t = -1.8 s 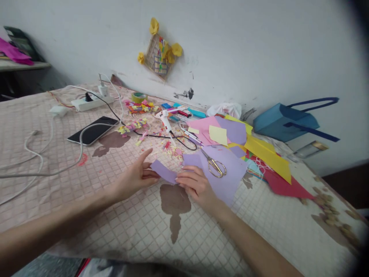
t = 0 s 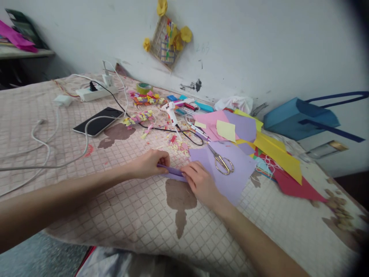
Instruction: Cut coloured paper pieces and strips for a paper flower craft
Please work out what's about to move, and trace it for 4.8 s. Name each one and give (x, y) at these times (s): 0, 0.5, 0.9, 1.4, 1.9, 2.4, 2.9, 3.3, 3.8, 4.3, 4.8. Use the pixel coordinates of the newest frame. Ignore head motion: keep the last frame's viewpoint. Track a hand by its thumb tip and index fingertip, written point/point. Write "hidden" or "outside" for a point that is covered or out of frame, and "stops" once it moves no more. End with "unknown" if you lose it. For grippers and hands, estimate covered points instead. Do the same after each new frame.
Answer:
long purple paper rectangle: (173, 172) (174, 171) (174, 171) (168, 171) (169, 161) (169, 160) (168, 158) (169, 158) (169, 159) (171, 165) (171, 165)
metal scissors: (221, 160) (215, 152) (218, 153) (217, 154) (218, 159) (238, 160) (238, 160) (238, 160) (238, 160) (233, 159) (248, 155)
small purple paper piece: (198, 156) (198, 156) (198, 156) (198, 156) (198, 156) (214, 163) (212, 164) (211, 164) (210, 164) (207, 161) (207, 161)
left hand: (167, 172)/(167, 170) (172, 161)/(171, 162) (174, 172)/(174, 165) (172, 166)/(171, 164) (174, 155)/(169, 157) (174, 154)/(168, 156) (174, 153)/(168, 155) (174, 153)/(167, 155) (175, 154)/(168, 155) (173, 159)/(175, 152) (175, 158)/(175, 158)
right hand: (185, 174)/(180, 175) (203, 167)/(210, 159) (201, 167)/(209, 160) (212, 162)/(218, 159) (223, 163)/(225, 160) (214, 162)/(221, 156) (211, 168)/(217, 160) (210, 167)/(215, 162) (207, 166)/(211, 159) (235, 163)/(237, 162) (249, 157)/(249, 157)

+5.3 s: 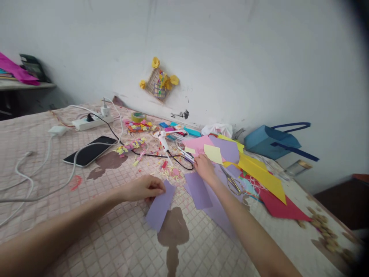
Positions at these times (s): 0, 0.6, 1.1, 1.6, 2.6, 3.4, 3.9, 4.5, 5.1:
white marker pen: (188, 156) (193, 142) (180, 148) (193, 146) (177, 173) (175, 181) (175, 183) (191, 189) (169, 212)
white marker cap: hidden hidden hidden hidden (182, 192) (163, 188) (164, 193) (140, 159) (146, 166)
translucent glue stick: hidden hidden hidden hidden (144, 193) (151, 180) (156, 172) (144, 181) (150, 181)
left hand: (165, 194)/(166, 196) (159, 191)/(164, 190) (157, 194)/(164, 189) (161, 182)/(164, 179) (161, 178)/(158, 181) (169, 192)/(165, 190) (169, 192)/(163, 201) (151, 178)/(144, 176) (157, 176)/(147, 174)
right hand: (196, 163)/(193, 164) (196, 149)/(192, 148) (182, 148)/(183, 144) (193, 138)/(193, 135) (185, 171)/(174, 182) (172, 183)/(173, 186) (178, 180)/(179, 187) (189, 180)/(186, 179) (161, 225)/(159, 202)

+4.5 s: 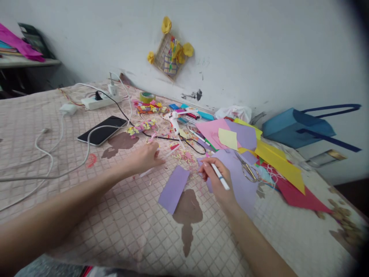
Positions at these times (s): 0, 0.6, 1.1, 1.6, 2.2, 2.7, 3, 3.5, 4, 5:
white marker pen: (218, 174) (188, 195) (186, 197) (188, 192) (199, 184) (209, 178) (206, 168) (201, 161) (199, 162) (199, 159)
white marker cap: (152, 140) (159, 147) (163, 150) (167, 153) (171, 159) stops
translucent glue stick: (157, 162) (164, 163) (171, 154) (174, 149) (182, 148) (183, 148) (184, 148) stops
left hand: (164, 159)/(156, 157) (172, 158)/(161, 155) (175, 160)/(164, 156) (177, 161)/(167, 158) (181, 163)/(174, 164) stops
right hand: (205, 164)/(202, 163) (175, 204)/(173, 183) (172, 212)/(176, 185) (173, 216)/(179, 181) (189, 181)/(190, 169) (194, 172)/(188, 167) (193, 169)/(192, 169) (190, 161)/(189, 163) stops

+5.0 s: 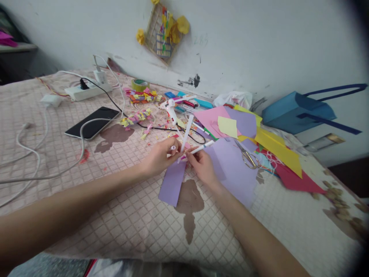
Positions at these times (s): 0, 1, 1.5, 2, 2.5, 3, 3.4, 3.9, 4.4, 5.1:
white marker pen: (199, 148) (196, 146) (196, 147) (197, 154) (196, 157) (194, 161) (192, 164) (191, 165) (203, 152) (193, 144)
right hand: (187, 153)/(187, 154) (186, 151)/(185, 154) (185, 152)/(184, 155) (187, 157)/(186, 159) (187, 159)/(186, 161) (185, 164)/(183, 165) (183, 165)/(180, 166) (181, 166)/(179, 166) (192, 155)/(191, 155) (184, 150)/(184, 152)

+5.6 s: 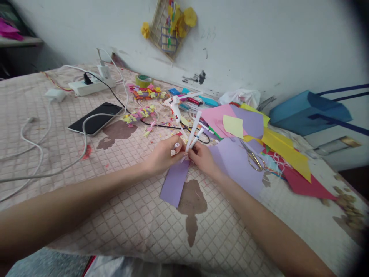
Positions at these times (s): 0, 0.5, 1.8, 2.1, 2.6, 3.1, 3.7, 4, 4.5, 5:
white marker pen: (195, 139) (190, 144) (213, 135) (221, 176) (195, 196) (195, 196) (196, 196) (209, 192) (208, 151) (201, 152)
white marker cap: (175, 148) (175, 148) (175, 148) (175, 148) (167, 139) (174, 148) (176, 151) stops
translucent glue stick: (191, 135) (192, 134) (192, 135) (191, 134) (177, 117) (189, 134) (192, 137) stops
left hand: (184, 153)/(177, 153) (184, 153)/(177, 153) (183, 153)/(178, 153) (184, 153)/(177, 153) (181, 145)/(171, 146) (184, 154)/(176, 154) (185, 156)/(179, 156) stops
right hand: (186, 149)/(185, 151) (182, 147)/(182, 151) (203, 138)/(203, 141) (206, 171)/(201, 166) (190, 188)/(180, 182) (189, 187)/(179, 182) (189, 187)/(179, 181) (197, 180)/(188, 172) (196, 154)/(196, 158) (190, 157)/(190, 160)

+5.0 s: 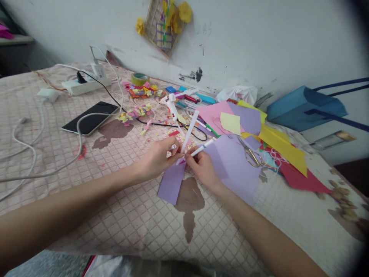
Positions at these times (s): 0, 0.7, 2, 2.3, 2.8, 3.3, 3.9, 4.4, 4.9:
white marker pen: (198, 150) (196, 150) (207, 163) (200, 154) (198, 152) (197, 151) (194, 144) (189, 145) hidden
right hand: (186, 155)/(187, 158) (185, 155)/(185, 157) (194, 159)/(187, 155) (189, 157)/(190, 160) (186, 156)/(188, 158) (186, 155)/(187, 158) (183, 152)/(183, 154) (178, 151)/(179, 154) (178, 150)/(180, 153)

